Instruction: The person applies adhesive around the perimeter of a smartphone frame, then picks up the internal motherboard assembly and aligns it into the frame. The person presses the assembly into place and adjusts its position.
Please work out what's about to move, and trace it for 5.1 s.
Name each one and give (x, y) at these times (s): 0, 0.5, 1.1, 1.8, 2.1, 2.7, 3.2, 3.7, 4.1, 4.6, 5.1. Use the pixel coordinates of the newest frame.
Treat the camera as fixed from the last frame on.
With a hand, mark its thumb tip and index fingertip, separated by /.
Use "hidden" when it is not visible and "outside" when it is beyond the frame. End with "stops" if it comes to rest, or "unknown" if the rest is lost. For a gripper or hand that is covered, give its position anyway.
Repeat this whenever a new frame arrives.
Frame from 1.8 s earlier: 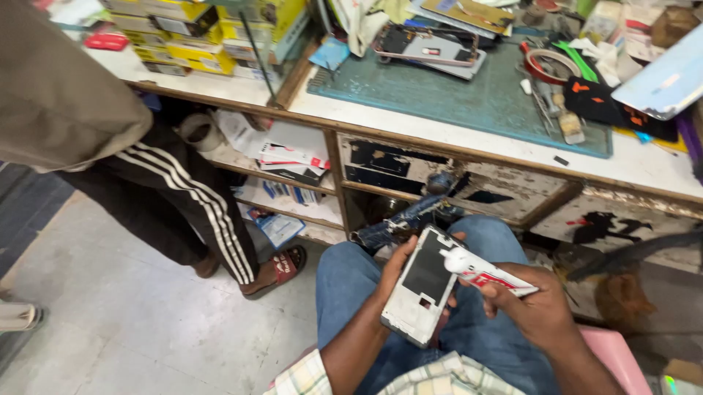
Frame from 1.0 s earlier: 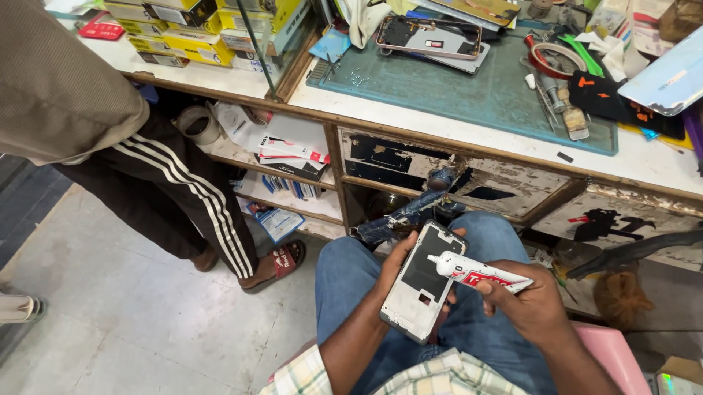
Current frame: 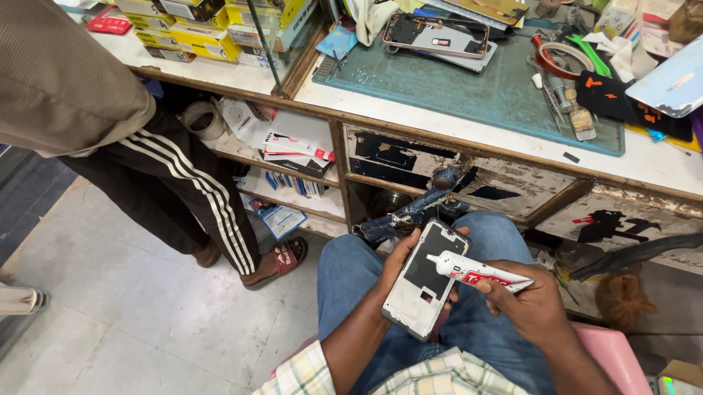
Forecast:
white and red adhesive tube: (481, 273) (482, 269) (488, 261) (493, 257) (495, 260) (500, 265) (480, 277) (457, 298) (444, 306) stops
left hand: (417, 227)/(464, 233) (416, 228)/(465, 232) (418, 228)/(465, 236) (417, 229)/(459, 246) (417, 228)/(462, 233) (417, 228)/(462, 235) (423, 230)/(465, 240) (424, 231)/(468, 245) stops
right hand: (482, 283)/(474, 271) (484, 281)/(475, 269) (492, 274)/(480, 267) (496, 270)/(485, 269) (498, 267)/(486, 266) (503, 269)/(496, 268) (478, 286)/(474, 269) (457, 306)/(456, 291) (446, 314)/(442, 297) stops

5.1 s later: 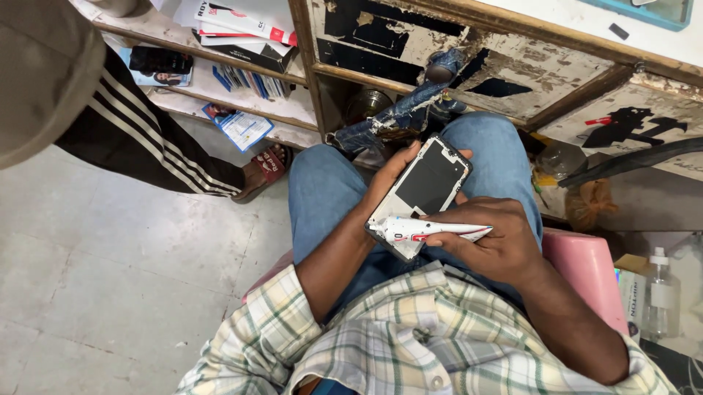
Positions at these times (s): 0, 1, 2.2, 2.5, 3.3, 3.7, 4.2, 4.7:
white and red adhesive tube: (433, 230) (435, 227) (439, 219) (442, 218) (447, 212) (452, 208) (455, 203) (458, 200)
right hand: (435, 239)/(431, 219) (432, 235)/(432, 218) (439, 226)/(439, 210) (440, 224)/(439, 212) (445, 218)/(443, 207) (449, 213)/(444, 208) (455, 207)/(453, 201) (457, 202)/(455, 198)

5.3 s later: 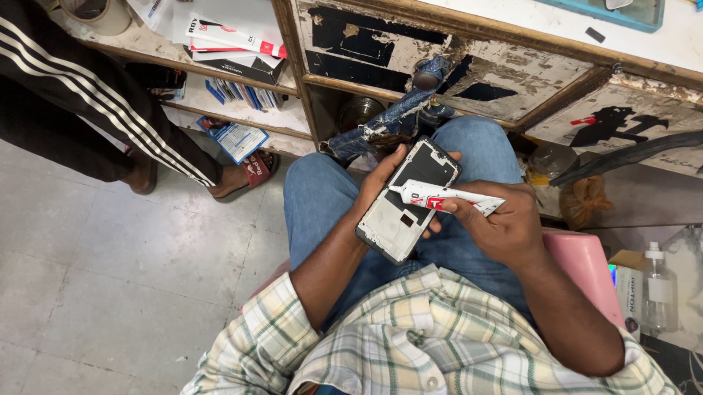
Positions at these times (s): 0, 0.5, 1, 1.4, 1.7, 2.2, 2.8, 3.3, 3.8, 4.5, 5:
white and red adhesive tube: (448, 199) (449, 198) (451, 195) (450, 194) (454, 191) (456, 188) (463, 182) (465, 181) (469, 174) (474, 169) (479, 164)
right hand: (447, 200)/(447, 199) (447, 199)/(447, 196) (450, 196)/(449, 193) (450, 196)/(449, 193) (452, 192)/(451, 190) (456, 188)/(452, 188) (462, 182)/(459, 181) (464, 181)/(460, 179) (468, 175)/(466, 171) (473, 169)/(474, 170) (479, 163)/(478, 166)

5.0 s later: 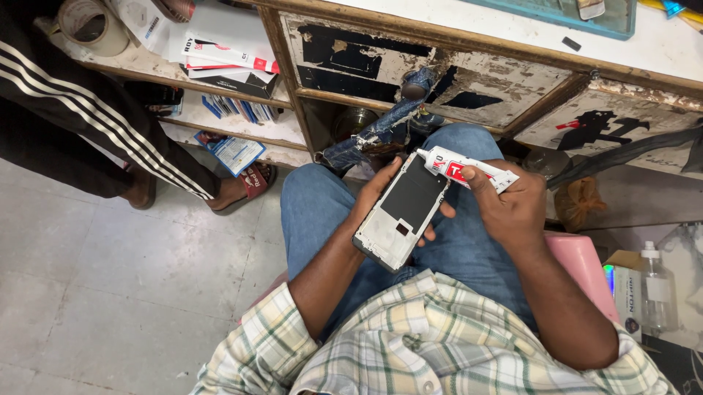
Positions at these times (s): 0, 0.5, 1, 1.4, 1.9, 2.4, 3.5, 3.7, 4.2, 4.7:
white and red adhesive tube: (468, 170) (471, 168) (473, 167) (473, 168) (474, 168) (479, 167) (498, 163) (491, 165) stops
left hand: (394, 157)/(443, 172) (396, 155)/(443, 173) (395, 156)/(441, 175) (394, 156)/(440, 173) (393, 156)/(441, 175) (389, 155)/(438, 174) (372, 152)/(433, 141) (375, 157)/(434, 153) (380, 160)/(439, 155) (379, 160)/(439, 156)
right hand: (467, 169)/(467, 172) (469, 168)/(471, 168) (470, 167)/(472, 169) (471, 166)/(474, 170) (473, 165)/(475, 169) (478, 163)/(481, 170) (504, 161)/(493, 170) (497, 165)/(488, 176) (493, 167)/(485, 168) (493, 166)/(487, 168)

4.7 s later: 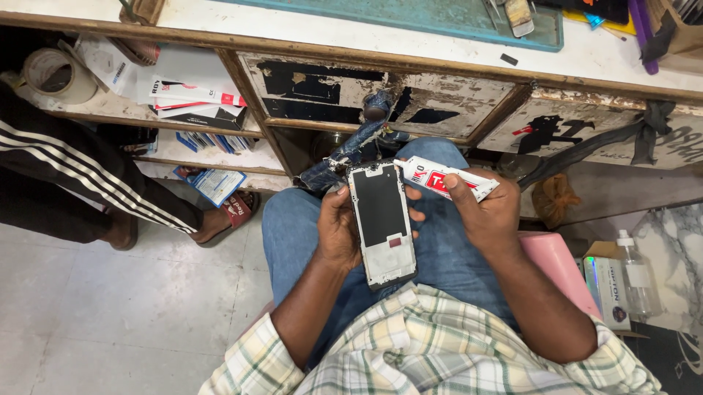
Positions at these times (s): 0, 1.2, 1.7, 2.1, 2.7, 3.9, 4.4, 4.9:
silver and black smartphone frame: (382, 225) (384, 224) (386, 223) (387, 224) (390, 222) (387, 212) (404, 205) (404, 209)
left hand: (344, 184)/(400, 174) (347, 183)/(401, 176) (349, 183)/(401, 175) (351, 184)/(401, 171) (355, 184)/(395, 167) (354, 184)/(373, 150) (378, 202)/(374, 155) (375, 207)/(373, 158)
right hand: (450, 179)/(447, 180) (450, 178)/(446, 179) (451, 175)/(449, 178) (452, 175)/(450, 177) (450, 175)/(449, 177) (437, 182)/(435, 185) (440, 181)/(442, 179) (454, 188)/(442, 196)

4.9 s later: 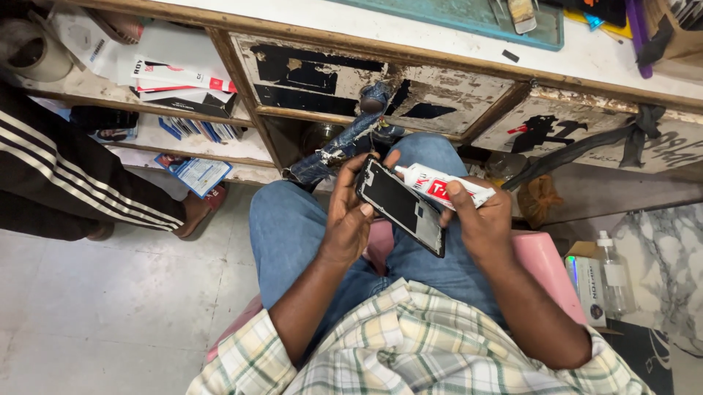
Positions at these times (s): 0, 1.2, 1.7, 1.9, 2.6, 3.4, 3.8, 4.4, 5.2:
silver and black smartphone frame: (402, 206) (418, 196) (402, 197) stops
white and red adhesive tube: (445, 187) (496, 127) (425, 196) (424, 197) (423, 196) (431, 190) (434, 189) (440, 186) (450, 181)
left hand: (374, 203)/(372, 153) (315, 187)/(413, 182) (313, 190)/(402, 185) (313, 190)/(402, 185) (313, 190)/(404, 185) (314, 188)/(405, 183) stops
right hand: (453, 186)/(440, 194) (507, 134)/(498, 124) (422, 196)/(427, 187) (421, 197)/(425, 190) (421, 195)/(423, 188) (430, 187)/(432, 184) (432, 186)/(434, 184) (439, 182)/(440, 182) (449, 175)/(450, 176)

